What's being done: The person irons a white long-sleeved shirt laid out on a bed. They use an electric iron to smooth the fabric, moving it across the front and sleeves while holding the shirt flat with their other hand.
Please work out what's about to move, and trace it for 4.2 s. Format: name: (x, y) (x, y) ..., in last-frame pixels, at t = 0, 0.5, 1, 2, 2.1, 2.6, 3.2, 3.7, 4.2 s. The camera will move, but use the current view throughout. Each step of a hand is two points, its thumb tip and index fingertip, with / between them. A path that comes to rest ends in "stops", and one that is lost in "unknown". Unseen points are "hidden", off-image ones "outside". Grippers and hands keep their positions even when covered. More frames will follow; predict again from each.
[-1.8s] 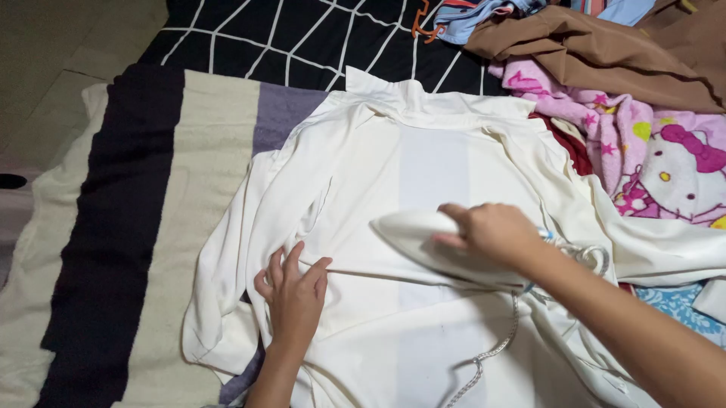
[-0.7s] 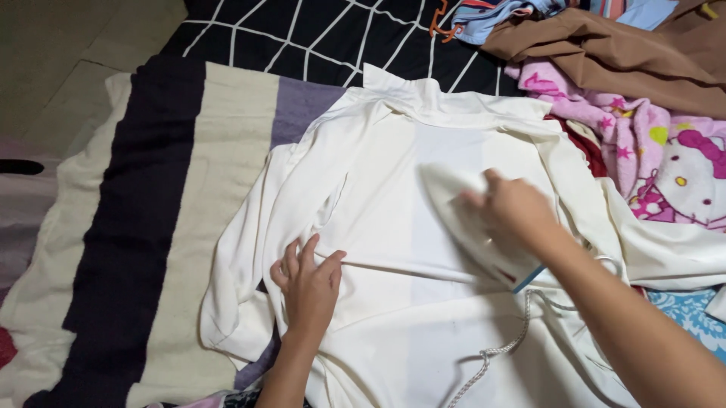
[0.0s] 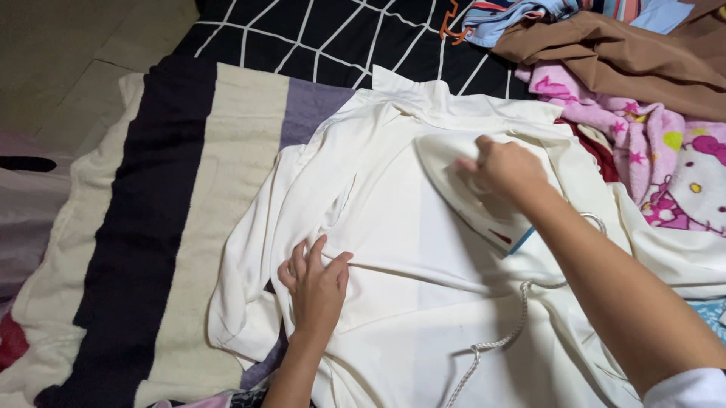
white electric iron: (479, 188) (436, 207) (429, 211) (411, 268) (408, 272) (404, 272) (396, 261) (390, 265) (384, 265)
left hand: (345, 270)/(348, 258) (344, 271)/(346, 261) (339, 266)/(337, 252) (312, 257)/(314, 240) (310, 257)/(313, 240) (296, 261)/(306, 242) (288, 258)/(296, 256) (283, 247)/(283, 248) (281, 254)/(251, 237)
right hand: (456, 165)/(481, 155) (414, 182)/(437, 170) (405, 193)/(425, 178) (389, 272)/(403, 249) (384, 278)/(399, 254) (380, 277)/(396, 254) (371, 261)/(386, 238) (368, 270)/(381, 248) (360, 274)/(372, 251)

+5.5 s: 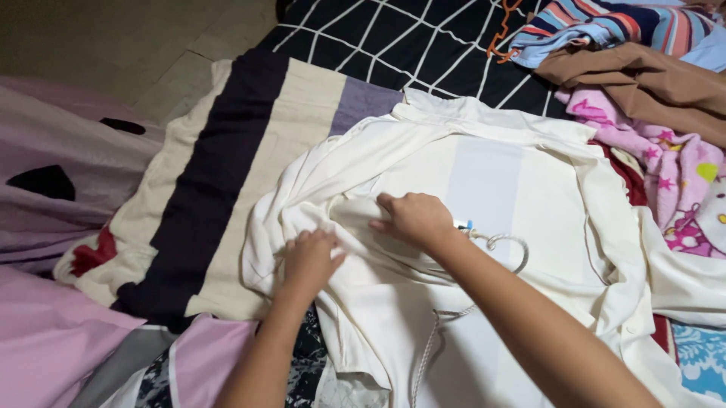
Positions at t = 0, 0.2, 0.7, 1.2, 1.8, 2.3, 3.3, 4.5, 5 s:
white electric iron: (399, 230) (418, 243) (407, 241) (402, 223) (407, 239) (403, 232) (410, 238) (550, 216) (410, 239)
left hand: (342, 253)/(334, 246) (340, 281)/(332, 260) (330, 267)/(332, 252) (346, 257)/(330, 244) (336, 259)/(314, 235) (337, 263)/(312, 234) (339, 261)/(309, 229) (326, 272)/(308, 232) (333, 277)/(314, 230)
right hand: (371, 227)/(385, 209) (395, 242)/(408, 223) (380, 236)/(394, 216) (378, 203)/(395, 188) (383, 231)/(397, 212) (378, 216)/(398, 202) (389, 224)/(406, 208) (529, 194)/(557, 176) (395, 237)/(403, 216)

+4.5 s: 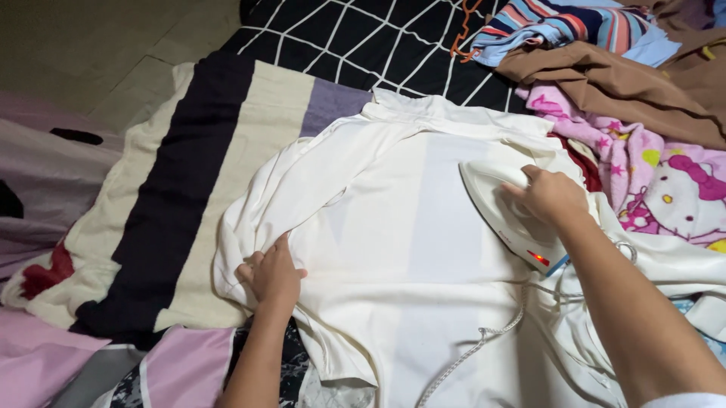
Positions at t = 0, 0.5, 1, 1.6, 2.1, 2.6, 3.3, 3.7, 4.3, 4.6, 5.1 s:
white electric iron: (520, 211) (384, 238) (525, 213) (451, 230) (433, 226) (553, 232) (507, 240) (474, 185) (445, 203) (471, 174) (458, 197)
white long-sleeved shirt: (425, 249) (431, 245) (425, 244) (431, 250) (432, 248) (441, 254) (440, 255) (426, 246) (426, 237) stops
left hand: (302, 275)/(282, 235) (309, 280)/(288, 233) (300, 270)/(283, 236) (191, 220)/(185, 218) (259, 259)/(233, 225) (394, 300)/(401, 300) (392, 323)/(401, 322) (400, 332)/(408, 321) (399, 342)/(408, 328) stops
right hand: (499, 190)/(525, 172) (369, 237)/(377, 215) (506, 193)/(529, 171) (432, 221)/(442, 196) (415, 211)/(428, 190) (533, 207)/(559, 189) (489, 223)/(506, 203) (456, 165)/(477, 146) (423, 190)/(437, 166) (454, 156)/(475, 136) (440, 181)/(458, 156)

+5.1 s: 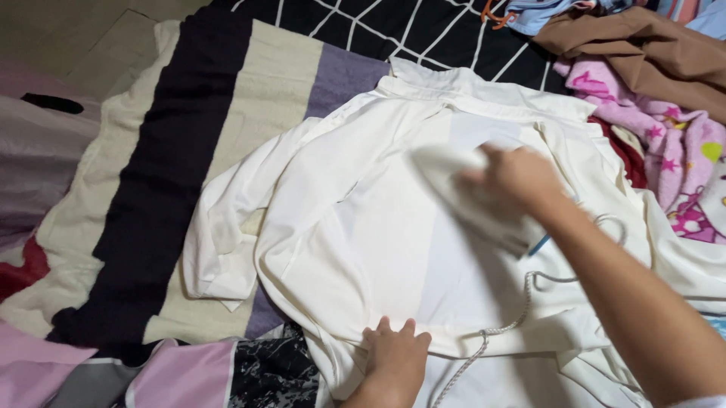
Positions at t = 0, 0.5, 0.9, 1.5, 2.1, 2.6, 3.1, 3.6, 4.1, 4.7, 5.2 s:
white electric iron: (482, 197) (473, 215) (497, 182) (468, 202) (576, 229) (427, 233) (563, 243) (591, 265) (541, 288) (549, 189) (484, 298)
white long-sleeved shirt: (440, 238) (442, 240) (442, 237) (439, 240) (448, 245) (448, 247) (448, 247) (453, 250) (448, 245) stops
left hand: (411, 361)/(418, 343) (413, 359)/(418, 342) (412, 356)/(420, 341) (410, 355)/(419, 342) (405, 355)/(419, 341) (404, 352)/(422, 342) (405, 348)/(417, 343) (405, 347)/(417, 344) (403, 346)/(418, 340) (405, 349)/(422, 340) (403, 360)/(410, 353)
right hand: (464, 178)/(484, 149) (448, 196)/(470, 167) (479, 160)/(503, 139) (455, 168)/(484, 152) (565, 189)/(600, 183) (414, 201)/(437, 192) (556, 207)/(588, 204) (572, 235)/(604, 219) (526, 278)/(542, 249) (531, 174)/(551, 148) (471, 300)/(478, 270)

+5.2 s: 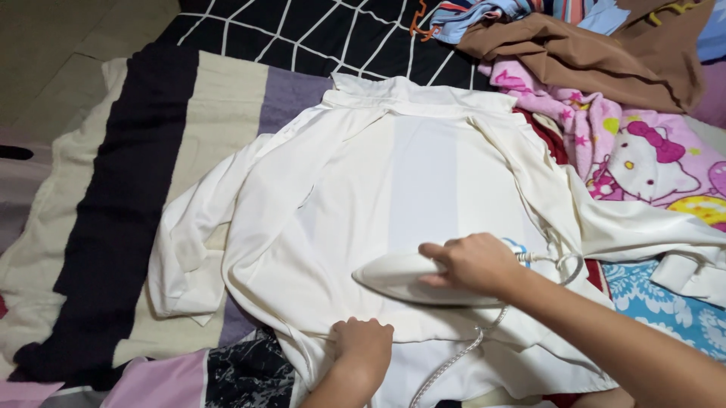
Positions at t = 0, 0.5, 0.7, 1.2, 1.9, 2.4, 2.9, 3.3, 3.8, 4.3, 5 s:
white electric iron: (437, 278) (450, 179) (439, 205) (430, 250) (437, 280) (447, 237) (457, 233) (446, 274) (448, 265) (457, 247) (446, 269)
left hand: (374, 349)/(381, 342) (376, 346)/(382, 334) (377, 351)/(379, 337) (376, 356)/(376, 354) stops
right hand: (425, 281)/(430, 254) (432, 160)/(452, 139) (421, 191)/(432, 167) (414, 255)/(418, 226) (424, 299)/(423, 268) (431, 238)/(437, 210) (448, 237)/(447, 209) (438, 290)/(431, 256) (440, 270)/(434, 241) (444, 252)/(451, 227) (435, 273)/(435, 246)

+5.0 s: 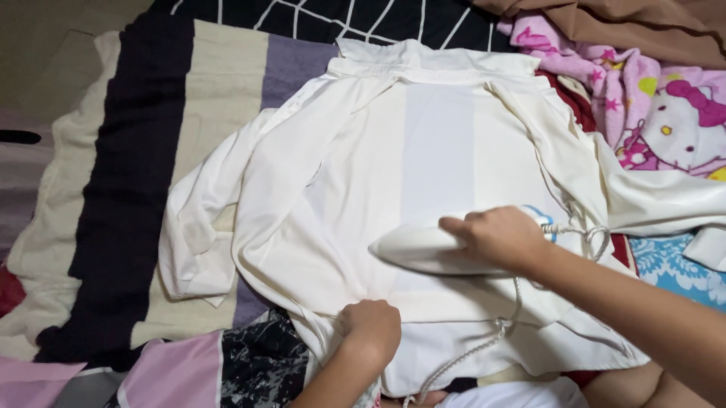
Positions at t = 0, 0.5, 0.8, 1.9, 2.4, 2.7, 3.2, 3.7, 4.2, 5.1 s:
white electric iron: (458, 246) (451, 247) (460, 221) (446, 226) (453, 227) (451, 251) (474, 123) (438, 201) (524, 267) (431, 244)
right hand: (447, 250)/(447, 222) (442, 251)/(445, 228) (444, 224)/(452, 201) (434, 228)/(447, 210) (440, 229)/(451, 209) (450, 255)/(449, 235) (453, 109)/(476, 87) (422, 196)/(431, 170) (507, 268)/(515, 240) (419, 250)/(427, 225)

